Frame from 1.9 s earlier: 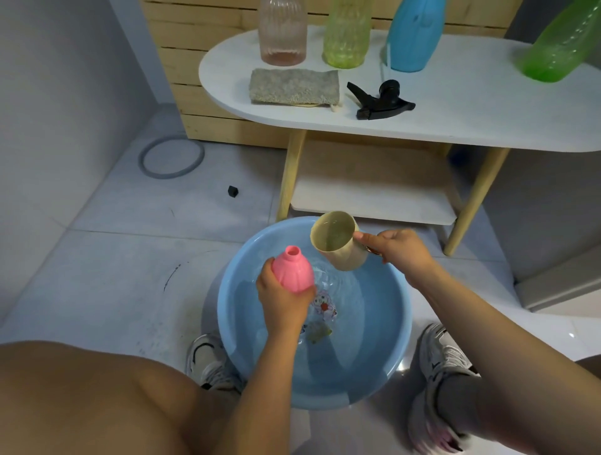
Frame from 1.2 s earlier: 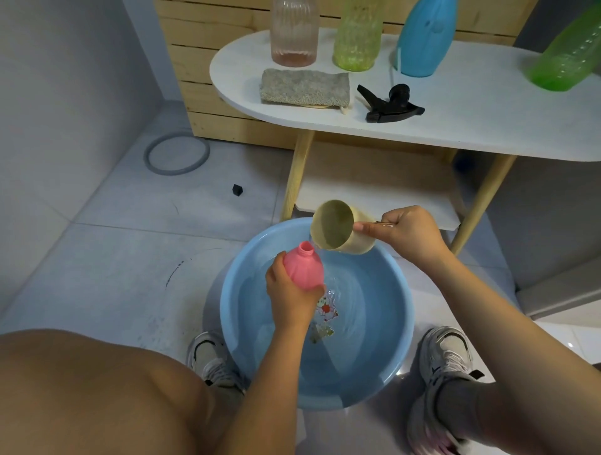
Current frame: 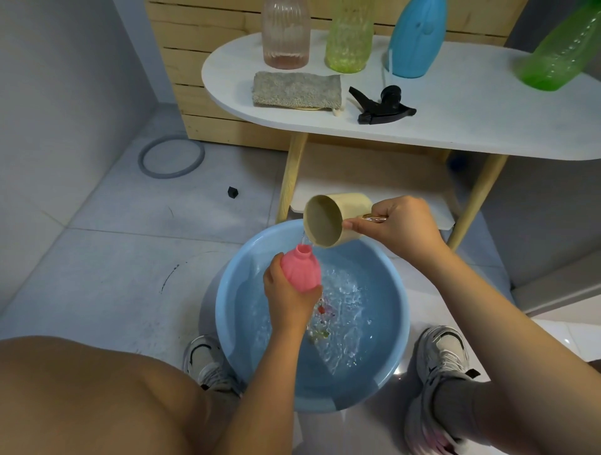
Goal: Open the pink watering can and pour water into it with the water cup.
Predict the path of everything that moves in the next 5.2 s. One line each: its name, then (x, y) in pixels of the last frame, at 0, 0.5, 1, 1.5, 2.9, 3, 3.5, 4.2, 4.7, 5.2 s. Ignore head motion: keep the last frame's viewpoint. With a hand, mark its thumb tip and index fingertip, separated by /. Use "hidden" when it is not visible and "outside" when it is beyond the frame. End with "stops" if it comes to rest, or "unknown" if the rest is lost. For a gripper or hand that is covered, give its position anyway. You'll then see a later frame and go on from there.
pink spray bottle body: (301, 269) (302, 269) (301, 268) (303, 267) (291, 273) (290, 272) (275, 281) (283, 282) (299, 279) (301, 278)
beige cup with ring handle: (336, 219) (335, 215) (335, 211) (332, 207) (346, 269) (350, 278) (336, 295) (335, 258) (334, 243) (335, 242)
left hand: (324, 284)/(282, 252) (323, 285)/(284, 252) (323, 285)/(284, 252) (323, 283)/(285, 251) (314, 279)/(272, 250) (312, 276)/(270, 248) (294, 278)/(259, 260) (305, 287)/(272, 266) (318, 286)/(288, 259) (322, 286)/(290, 257)
right hand: (344, 219)/(381, 230) (339, 219)/(378, 230) (337, 221)/(374, 228) (339, 223)/(378, 231) (348, 260)/(364, 273) (350, 269)/(360, 281) (336, 299)/(335, 305) (351, 253)/(373, 274) (348, 240)/(391, 249) (342, 238)/(385, 249)

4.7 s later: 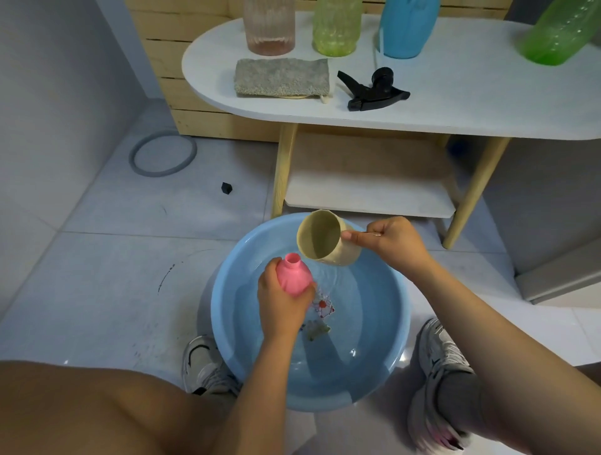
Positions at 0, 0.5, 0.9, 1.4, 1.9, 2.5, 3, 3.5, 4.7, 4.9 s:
pink spray bottle body: (294, 276) (296, 275) (296, 275) (295, 275) (296, 274) (297, 272) (299, 271) (298, 271) (270, 283) (275, 283)
beige cup with ring handle: (328, 238) (328, 237) (329, 231) (327, 227) (326, 222) (323, 217) (317, 216) (322, 215) (329, 298) (332, 278)
left hand: (314, 282)/(282, 256) (319, 282)/(284, 254) (318, 281)/(285, 253) (316, 279)/(283, 252) (315, 280)/(283, 253) (317, 278)/(282, 252) (319, 279)/(286, 253) (319, 277)/(285, 252) (289, 285)/(261, 265) (292, 288)/(269, 268)
right hand: (342, 235)/(388, 243) (336, 233)/(381, 243) (335, 226)/(365, 234) (332, 226)/(363, 234) (326, 226)/(361, 233) (325, 224)/(357, 233) (323, 224)/(356, 237) (326, 229)/(360, 238) (335, 286)/(359, 295) (342, 268)/(372, 276)

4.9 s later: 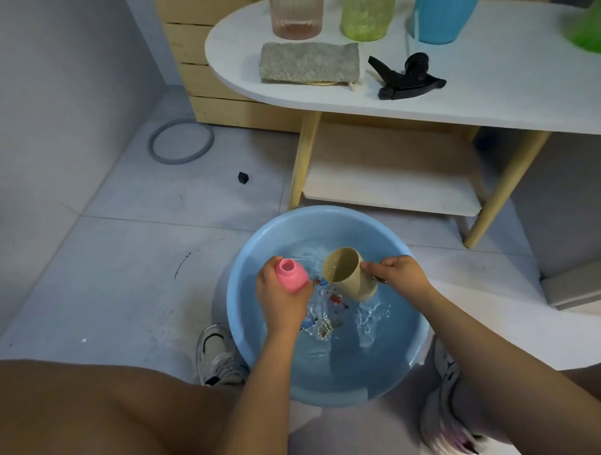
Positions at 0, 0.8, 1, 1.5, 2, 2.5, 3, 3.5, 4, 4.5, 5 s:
pink spray bottle body: (292, 277) (309, 276) (310, 274) (310, 274) (310, 274) (311, 274) (311, 274) (311, 274) (310, 266) (311, 232) (294, 236)
beige cup with ring handle: (349, 274) (342, 238) (341, 236) (340, 230) (339, 228) (336, 225) (333, 224) (350, 217) (367, 264) (377, 261) (365, 241)
left hand: (309, 283)/(286, 261) (328, 278)/(306, 257) (328, 278)/(304, 253) (328, 281)/(303, 256) (329, 279)/(303, 255) (329, 281)/(303, 255) (330, 279)/(304, 255) (329, 279)/(305, 256) (328, 270)/(306, 247) (329, 230)/(305, 195) (312, 228)/(282, 193)
right hand: (361, 264)/(391, 274) (350, 235)/(387, 245) (347, 240)/(386, 249) (345, 235)/(375, 239) (346, 235)/(379, 243) (342, 236)/(373, 244) (342, 236)/(373, 248) (355, 233)/(390, 243) (384, 245)/(415, 261) (379, 250)/(398, 269) (395, 279)/(395, 280)

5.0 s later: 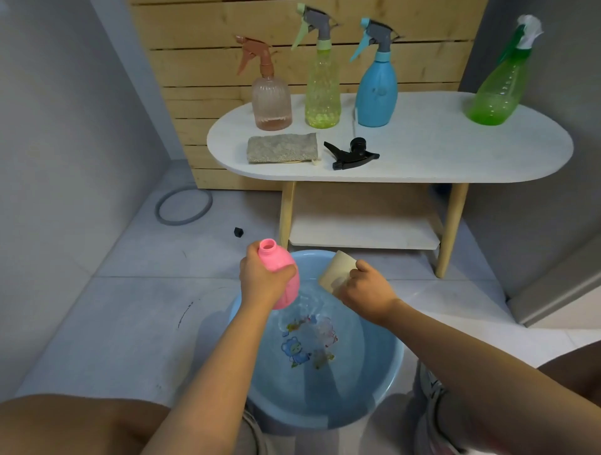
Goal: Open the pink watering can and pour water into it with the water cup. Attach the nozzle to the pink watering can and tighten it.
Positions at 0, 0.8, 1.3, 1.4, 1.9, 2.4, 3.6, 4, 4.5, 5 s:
pink spray bottle body: (279, 273) (288, 215) (339, 133) (342, 128) (341, 133) (324, 139) (349, 135) (353, 133) (355, 127) (353, 127)
beige cup with ring handle: (339, 274) (366, 217) (450, 102) (457, 104) (446, 94) stops
black spray nozzle: (353, 156) (353, 156) (353, 156) (353, 156) (353, 156) (354, 160) outside outside outside (356, 61)
left hand: (292, 265)/(268, 240) (305, 201)/(283, 168) (359, 113)/(336, 80) (365, 110)/(340, 81) (361, 119)/(340, 93) (342, 126)/(322, 102) (363, 122)/(350, 102) (374, 120)/(352, 98) (362, 95)/(352, 80) (358, 101)/(354, 83)
right hand: (367, 304)/(365, 305) (375, 191)/(406, 211) (476, 101)/(457, 127) (481, 109)/(461, 132) (467, 114)/(482, 115) (371, 150)/(359, 128) outside outside outside (349, 78)/(359, 76)

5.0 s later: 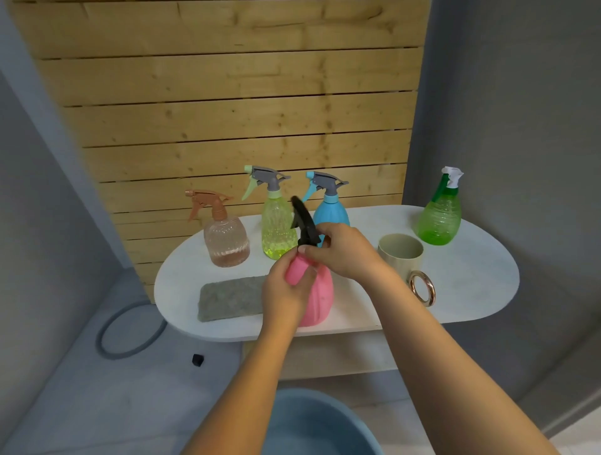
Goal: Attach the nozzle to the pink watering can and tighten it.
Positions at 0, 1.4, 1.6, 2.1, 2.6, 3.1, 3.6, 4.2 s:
black spray nozzle: (305, 223) (306, 230) (306, 231) (310, 232) (311, 238) (309, 246) (300, 246) (296, 237)
left hand: (312, 263)/(306, 244) (295, 242)/(301, 244) (292, 246)/(301, 243) (312, 280)/(297, 245) (310, 285)/(293, 249) (312, 292)/(301, 253) (315, 288)/(307, 260) (317, 288)/(307, 251)
right hand: (300, 247)/(309, 245) (306, 255)/(298, 242) (303, 257)/(300, 247) (300, 253)/(292, 248) (303, 254)/(298, 249) (307, 259)/(297, 256) (300, 260)/(294, 245) (296, 252)/(296, 249)

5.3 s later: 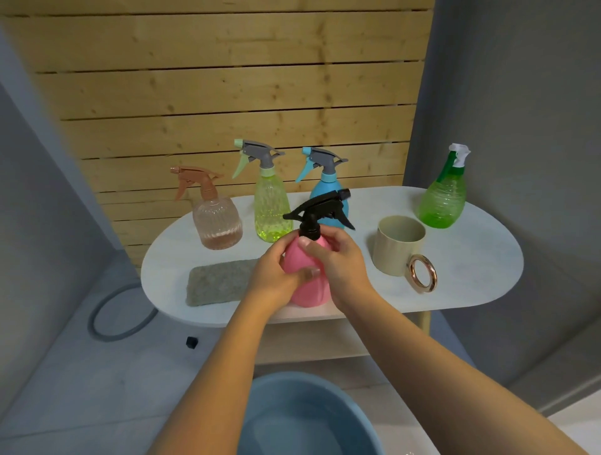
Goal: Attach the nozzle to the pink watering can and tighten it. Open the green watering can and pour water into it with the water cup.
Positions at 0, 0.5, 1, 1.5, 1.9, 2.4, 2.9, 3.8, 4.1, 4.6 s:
pink spray bottle body: (307, 272) (306, 272) (309, 272) (309, 272) (309, 272) (329, 248) (406, 171) (391, 201) stops
black spray nozzle: (318, 210) (316, 217) (311, 222) (302, 221) (300, 220) (326, 193) (412, 113) (389, 160) stops
green spray bottle with white nozzle: (443, 195) (443, 195) (443, 195) (443, 195) (443, 195) (443, 195) (443, 195) (443, 195) (444, 191) (472, 186)
left hand: (320, 265)/(302, 228) (318, 265)/(296, 228) (318, 269)/(297, 229) (318, 266)/(303, 235) (318, 265)/(301, 238) (346, 259)/(318, 214) (417, 174)/(409, 141) (379, 195)/(371, 196) (384, 195)/(373, 189) (388, 187)/(385, 176)
right hand: (300, 237)/(308, 226) (304, 236)/(307, 220) (317, 237)/(311, 222) (303, 239)/(300, 218) (297, 235)/(298, 217) (337, 214)/(331, 203) (419, 137)/(420, 129) (436, 199)/(446, 202) (420, 196)/(465, 181) (452, 187)/(491, 170)

